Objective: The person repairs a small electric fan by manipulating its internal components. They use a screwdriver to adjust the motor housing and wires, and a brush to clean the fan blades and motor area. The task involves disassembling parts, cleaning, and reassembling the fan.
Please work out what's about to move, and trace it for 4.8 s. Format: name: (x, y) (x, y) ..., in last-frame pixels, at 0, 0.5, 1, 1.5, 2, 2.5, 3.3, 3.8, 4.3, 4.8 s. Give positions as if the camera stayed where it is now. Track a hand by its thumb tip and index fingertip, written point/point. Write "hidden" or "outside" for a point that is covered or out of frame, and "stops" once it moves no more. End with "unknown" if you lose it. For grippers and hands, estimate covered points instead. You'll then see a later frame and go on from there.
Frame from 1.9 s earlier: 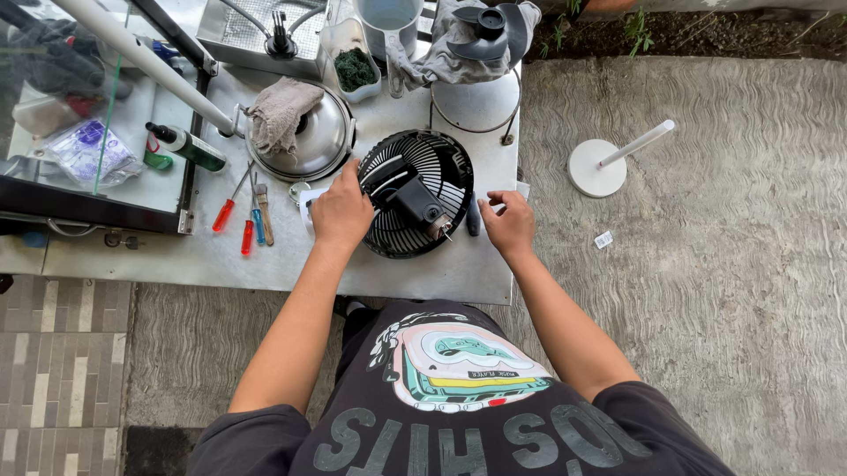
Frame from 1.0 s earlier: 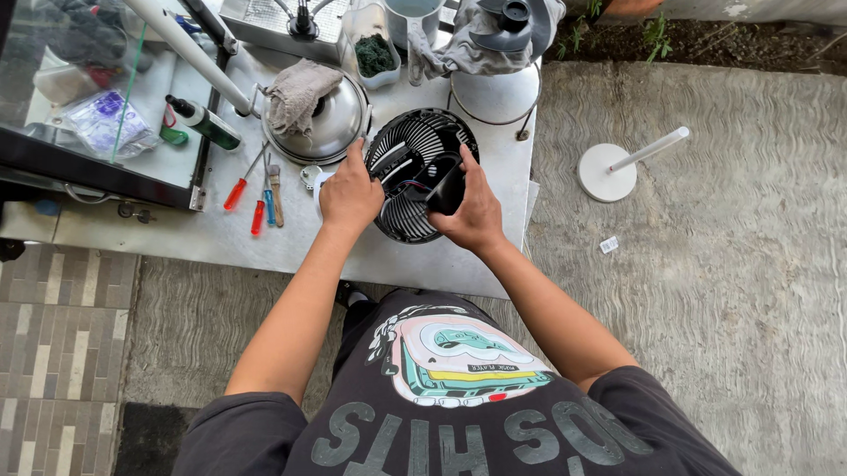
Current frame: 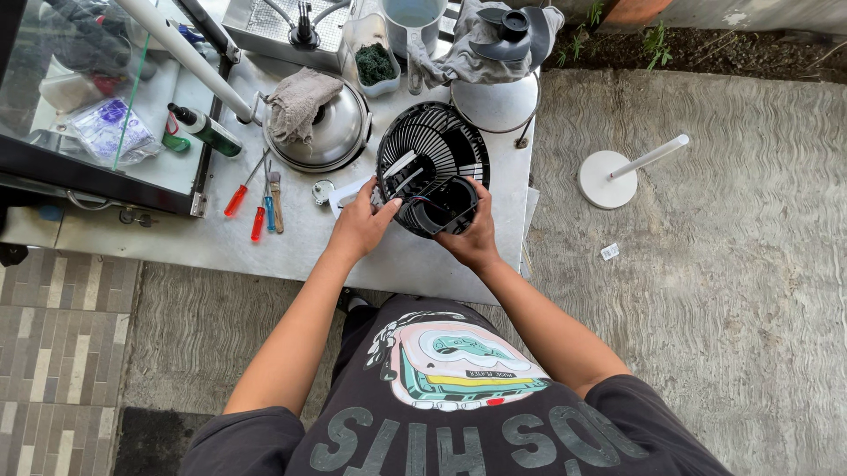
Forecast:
black fan grille with motor housing: (433, 169) (430, 180) (441, 193) (445, 190) (447, 195) (433, 199) (439, 194) (440, 192) (447, 185) (442, 191)
dark gray-handled screwdriver: (478, 212) (478, 212) (478, 212) (478, 212) (478, 212) (478, 212) (496, 219) (523, 211) (514, 218) (461, 207)
white plastic fan housing piece with wires: (347, 198) (338, 188) (350, 181) (347, 181) (337, 198) stops
left hand: (398, 201)/(371, 175) (383, 200)/(365, 162) (393, 213)/(376, 176) (392, 197)/(382, 156) (413, 202)/(404, 187) (421, 202)/(419, 183) (423, 199)/(414, 185) (423, 196)/(419, 184) (433, 195)/(425, 182) (429, 200)/(418, 188)
right hand: (429, 230)/(467, 180) (428, 228)/(455, 181) (428, 218)/(466, 167) (422, 218)/(455, 171) (432, 222)/(452, 171) (508, 198)/(509, 172) (491, 225)/(502, 220) (521, 217)/(535, 219) (518, 233)/(534, 221) (460, 216)/(474, 205)

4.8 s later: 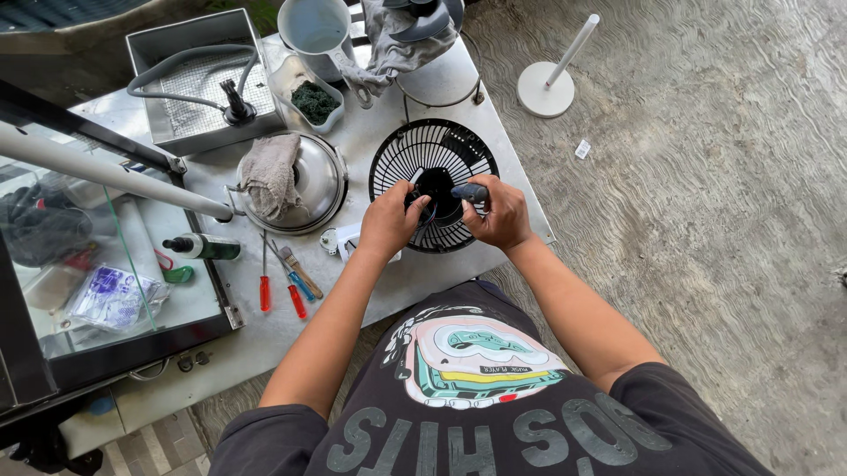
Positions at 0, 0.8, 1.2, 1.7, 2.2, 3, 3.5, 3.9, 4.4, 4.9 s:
black fan grille with motor housing: (434, 185) (432, 186) (432, 189) (429, 188) (431, 195) (431, 193) (425, 189) (421, 192) stops
dark gray-handled screwdriver: (467, 193) (462, 192) (453, 194) (451, 201) (447, 201) (457, 200) (435, 189) (428, 179) (426, 168) (430, 179)
left hand: (427, 200)/(411, 195) (426, 200)/(410, 196) (427, 204)/(414, 176) (425, 205)/(415, 186) (432, 214)/(423, 190) (431, 220)/(422, 181) (419, 212)/(416, 178) (421, 203)/(417, 175) (427, 187)/(413, 177) (427, 191)/(417, 174)
right hand: (466, 200)/(473, 183) (462, 198)/(467, 182) (448, 198)/(467, 191) (448, 211)/(459, 202) (446, 196)/(475, 205) (460, 205)/(465, 194) (443, 191)/(426, 169) (424, 188)/(421, 163) (417, 181)/(412, 145) (432, 197)/(399, 169)

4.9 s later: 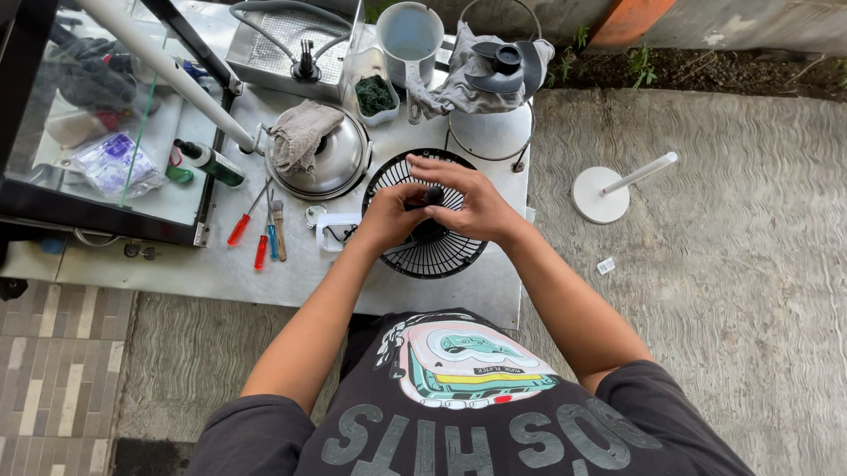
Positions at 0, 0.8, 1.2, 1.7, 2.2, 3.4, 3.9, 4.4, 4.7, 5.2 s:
right hand: (431, 214)/(415, 175) (426, 211)/(426, 187) (429, 214)/(428, 169) (445, 216)/(428, 178) (449, 218)/(430, 184) (436, 213)/(430, 184) (431, 216)/(426, 181) (435, 210)/(429, 181) stops

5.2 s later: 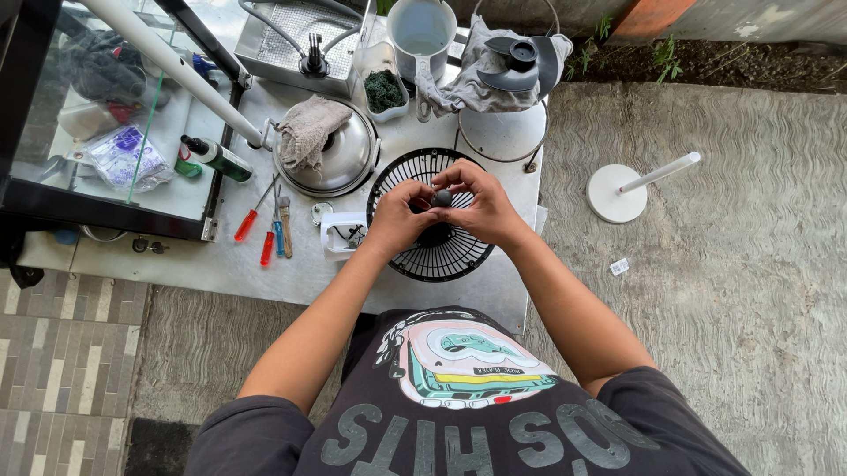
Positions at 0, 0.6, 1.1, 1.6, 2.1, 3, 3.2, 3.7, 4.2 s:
dark gray-handled screwdriver: (442, 198) (439, 196) (447, 191) (447, 192) (445, 193) (442, 193) (443, 192) (440, 180) (393, 168)
left hand: (442, 214)/(433, 198) (443, 213)/(437, 195) (440, 213)/(436, 187) (438, 211)/(436, 187) (438, 212)/(437, 188) (440, 215)/(432, 201) (439, 211)/(433, 198) (433, 203)/(432, 184) (405, 195)/(392, 189)
right hand: (431, 212)/(433, 183) (436, 212)/(432, 181) (437, 207)/(430, 171) (437, 211)/(432, 169) (436, 211)/(431, 171) (441, 211)/(429, 172) (442, 213)/(431, 169) (447, 200)/(444, 159) (441, 208)/(444, 207)

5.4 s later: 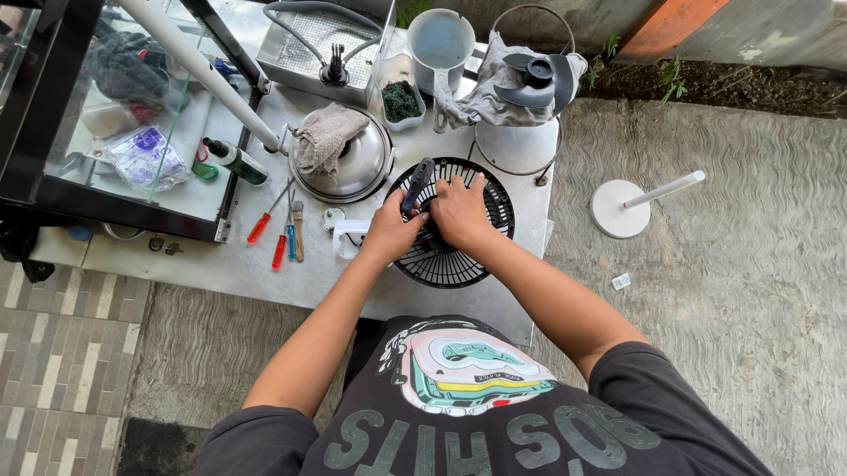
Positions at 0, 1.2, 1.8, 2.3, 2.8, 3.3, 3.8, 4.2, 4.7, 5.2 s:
black fan grille with motor housing: (450, 222) (450, 223) (452, 225) (457, 225) (458, 224) (460, 225) (460, 253) stops
dark gray-handled screwdriver: (416, 186) (423, 187) (427, 187) (424, 185) (426, 188) (431, 188) (413, 187) (379, 190) (284, 208) (141, 213)
small metal screw: hidden hidden hidden hidden hidden hidden (461, 205) (412, 202) (320, 171) (154, 189)
left hand: (428, 215)/(413, 206) (428, 216)/(418, 209) (428, 220)/(419, 209) (430, 217)/(419, 206) (432, 220)/(420, 209) (435, 220)/(424, 208) (398, 203)/(400, 204) (369, 212)/(368, 207) (282, 230)/(289, 225) (137, 234)/(161, 212)
right hand: (438, 216)/(443, 213) (437, 212)/(440, 211) (438, 212)/(440, 204) (440, 215)/(447, 212) (439, 215)/(443, 210) (455, 231)/(454, 216) (465, 212)/(468, 206) (420, 206)/(418, 199) (328, 177)/(329, 168) (163, 192)/(163, 189)

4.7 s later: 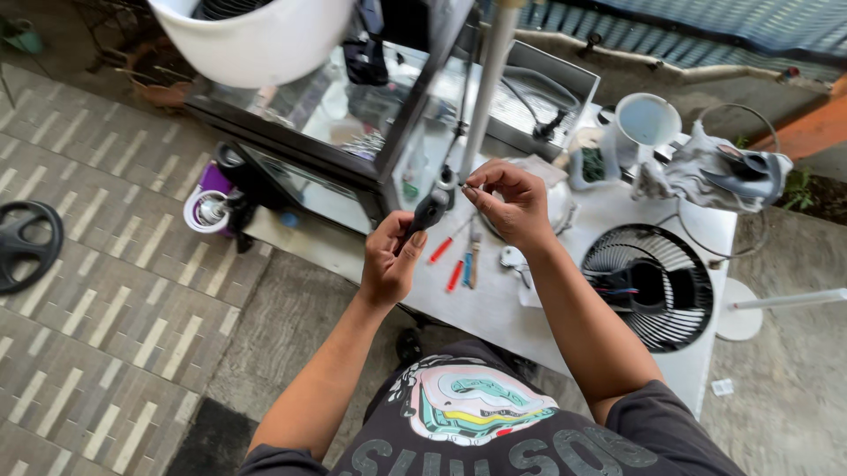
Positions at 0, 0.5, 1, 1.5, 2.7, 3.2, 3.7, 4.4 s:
black fan grille with motor housing: (647, 287) (647, 287) (647, 287) (647, 287) (647, 287) (647, 287) (585, 222) (572, 223)
dark gray-handled screwdriver: (426, 214) (306, 197) (294, 176) (305, 175) (397, 194) (553, 199) (628, 201) (573, 216)
small metal screw: (462, 186) (335, 177) hidden hidden hidden hidden hidden hidden
left hand: (422, 234)/(424, 230) (301, 214)/(320, 199) (286, 198)/(307, 178) (296, 196)/(317, 175) (380, 212)/(393, 200) (528, 215)/(531, 208) (539, 229)/(537, 216) (534, 253)/(542, 219)
right hand: (467, 193)/(472, 185) (341, 181)/(344, 178) (317, 161)/(302, 149) (370, 144)/(351, 138) (438, 157)/(416, 147) (540, 212)/(546, 192) (617, 205)/(624, 191) (561, 225)/(569, 205)

